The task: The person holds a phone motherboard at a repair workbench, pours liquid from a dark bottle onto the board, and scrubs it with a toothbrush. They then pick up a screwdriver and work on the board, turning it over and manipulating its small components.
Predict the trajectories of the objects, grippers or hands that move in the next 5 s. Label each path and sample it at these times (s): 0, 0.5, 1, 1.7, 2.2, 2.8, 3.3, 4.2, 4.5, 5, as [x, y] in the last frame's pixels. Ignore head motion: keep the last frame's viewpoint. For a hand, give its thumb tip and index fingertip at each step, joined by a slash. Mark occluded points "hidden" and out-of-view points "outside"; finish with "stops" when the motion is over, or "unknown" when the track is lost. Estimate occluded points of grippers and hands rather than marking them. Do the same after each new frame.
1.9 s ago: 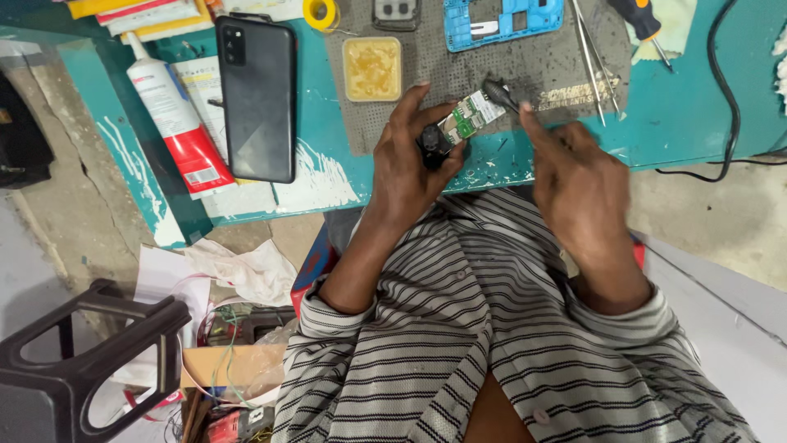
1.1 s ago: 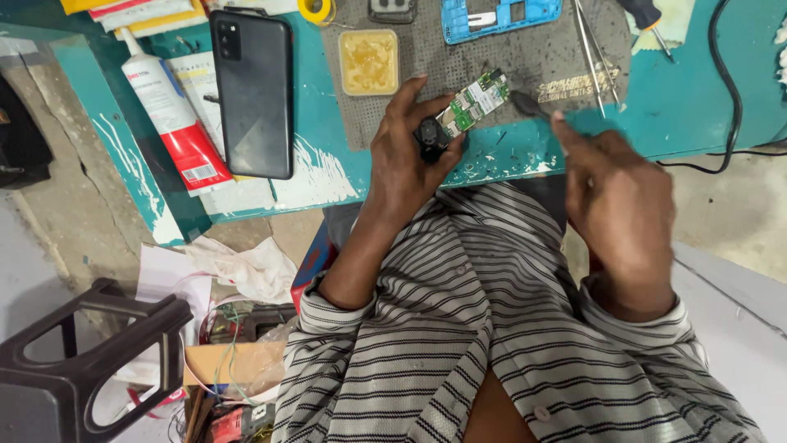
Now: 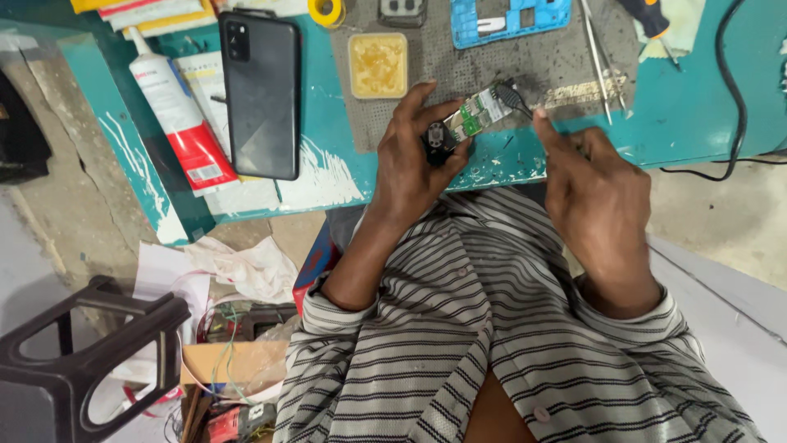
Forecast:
green and black toothbrush: [523, 107] [491, 120] [484, 130] [486, 141] [506, 130] [489, 140] [500, 107] [510, 132] [525, 102] [576, 120]
right hand: [554, 149]/[539, 111] [526, 163]/[508, 124] [525, 162]/[503, 129] [529, 165]/[500, 138] [552, 152]/[525, 130] [521, 174]/[500, 134] [536, 156]/[519, 113] [549, 176]/[530, 140] [555, 149]/[544, 110] [588, 144]/[590, 116]

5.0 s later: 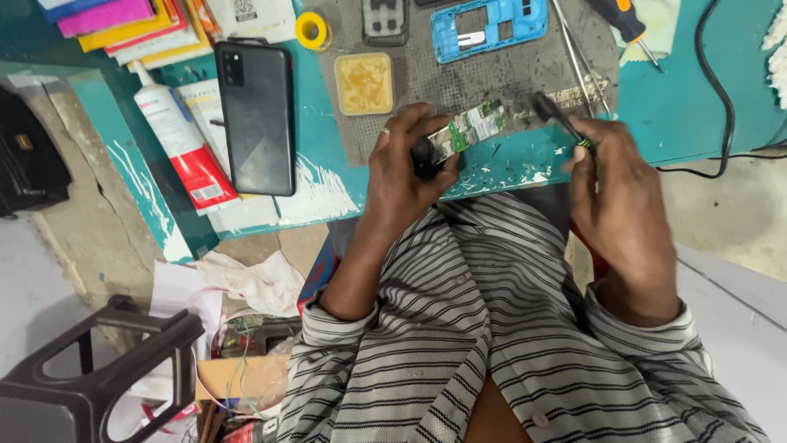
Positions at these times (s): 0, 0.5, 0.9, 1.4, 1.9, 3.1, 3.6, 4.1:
green and black toothbrush: [564, 124] [511, 127] [520, 118] [502, 126] [504, 143] [492, 103] [517, 119] [528, 113]
left hand: [455, 155]/[425, 105] [447, 164]/[445, 126] [450, 163]/[446, 125] [453, 161]/[434, 133] [454, 161]/[434, 131] [454, 158]/[425, 133] stops
right hand: [578, 148]/[578, 120] [546, 161]/[524, 132] [551, 149]/[535, 115] [523, 163]/[508, 126] [509, 168]/[496, 135] [518, 141]/[504, 106] [550, 162]/[534, 127] [552, 142]/[536, 113]

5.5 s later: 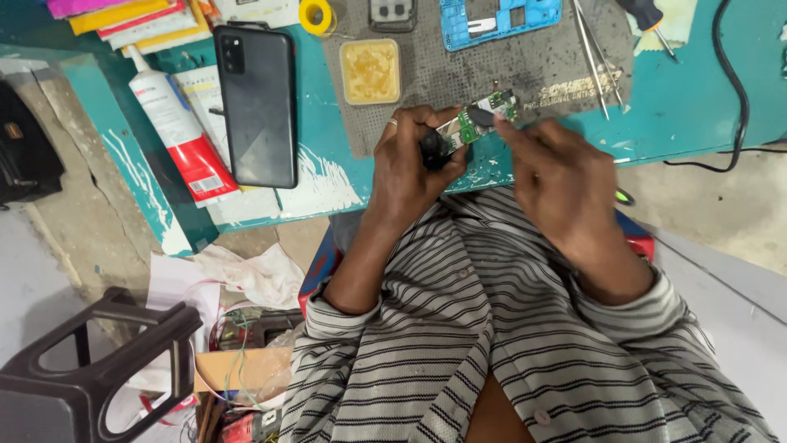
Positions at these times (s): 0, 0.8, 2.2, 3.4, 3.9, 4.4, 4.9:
green and black toothbrush: [491, 121] [499, 146] [468, 147] [497, 130] [490, 123] [523, 132] [533, 120]
right hand: [530, 155]/[504, 125] [533, 166]/[511, 142] [501, 159]/[474, 138] [504, 149]/[485, 120] [514, 154]/[496, 123] [547, 158]/[536, 138] [557, 145]/[544, 119]

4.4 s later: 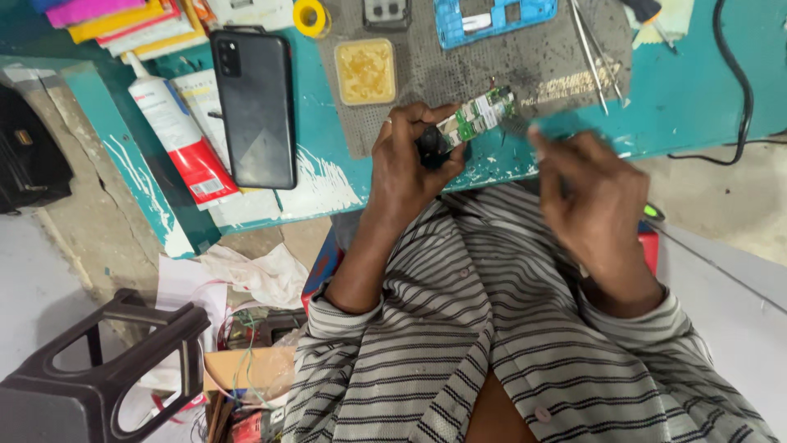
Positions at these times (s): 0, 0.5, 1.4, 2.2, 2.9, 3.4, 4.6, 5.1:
green phone motherboard: [472, 119] [474, 117] [474, 118] [474, 117] [471, 116] [490, 135] [405, 141] [410, 108]
green and black toothbrush: [523, 128] [533, 116] [510, 94] [512, 87] [564, 56] [535, 70] stops
left hand: [461, 148]/[428, 114] [462, 146]/[428, 115] [461, 145]/[428, 117] [463, 146]/[429, 117] [460, 144]/[417, 115] [478, 167]/[423, 101] [346, 151]/[363, 71] [367, 109]/[403, 73]
right hand: [548, 154]/[536, 134] [558, 141]/[543, 114] [533, 122]/[520, 98] [536, 119]/[524, 93] [582, 102]/[575, 57] [522, 126]/[530, 79] unknown

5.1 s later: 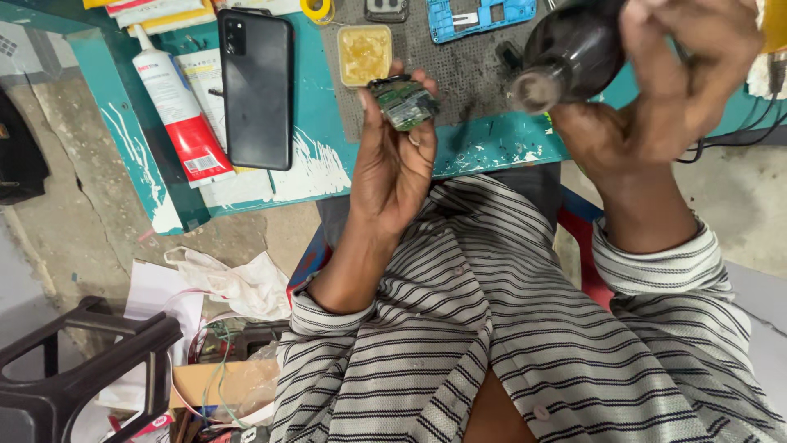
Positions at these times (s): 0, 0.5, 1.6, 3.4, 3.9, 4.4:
green phone motherboard: [402, 102] [421, 105] [429, 106] [416, 137] [409, 137] [422, 124]
green and black toothbrush: [512, 59] [512, 59] [512, 59] [512, 59] [534, 85] [568, 94]
dark bottle: [578, 49] [594, 46] [608, 54] hidden hidden hidden
left hand: [362, 101]/[397, 70] [378, 100]/[413, 71] [383, 101]/[416, 79] [375, 110]/[402, 68] [374, 101]/[413, 111] [382, 104]/[412, 101]
right hand: [556, 79]/[625, 24] [579, 90]/[553, 82] [536, 99]/[533, 98] unknown

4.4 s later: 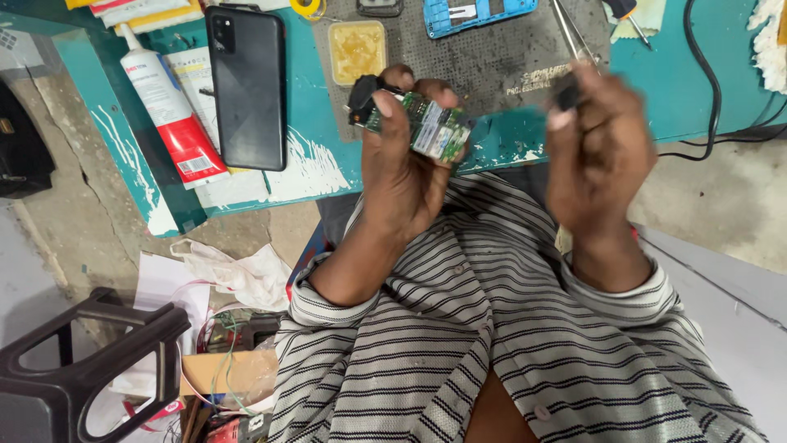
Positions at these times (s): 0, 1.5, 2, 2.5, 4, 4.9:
green phone motherboard: [418, 123] [456, 211] [464, 215] [427, 180] [466, 215] [474, 215]
green and black toothbrush: [567, 96] [477, 114] [485, 109] [441, 119] [468, 134] [475, 117]
left hand: [376, 103]/[408, 99] [512, 270]/[456, 198] [520, 259]/[468, 204] [478, 249]/[415, 175] [519, 274]/[464, 213] [519, 248]/[469, 210]
right hand: [553, 112]/[572, 67] [529, 158]/[544, 162] [521, 172]/[533, 170] [513, 192]/[519, 191] [537, 176]/[557, 162] [509, 188]/[545, 173]

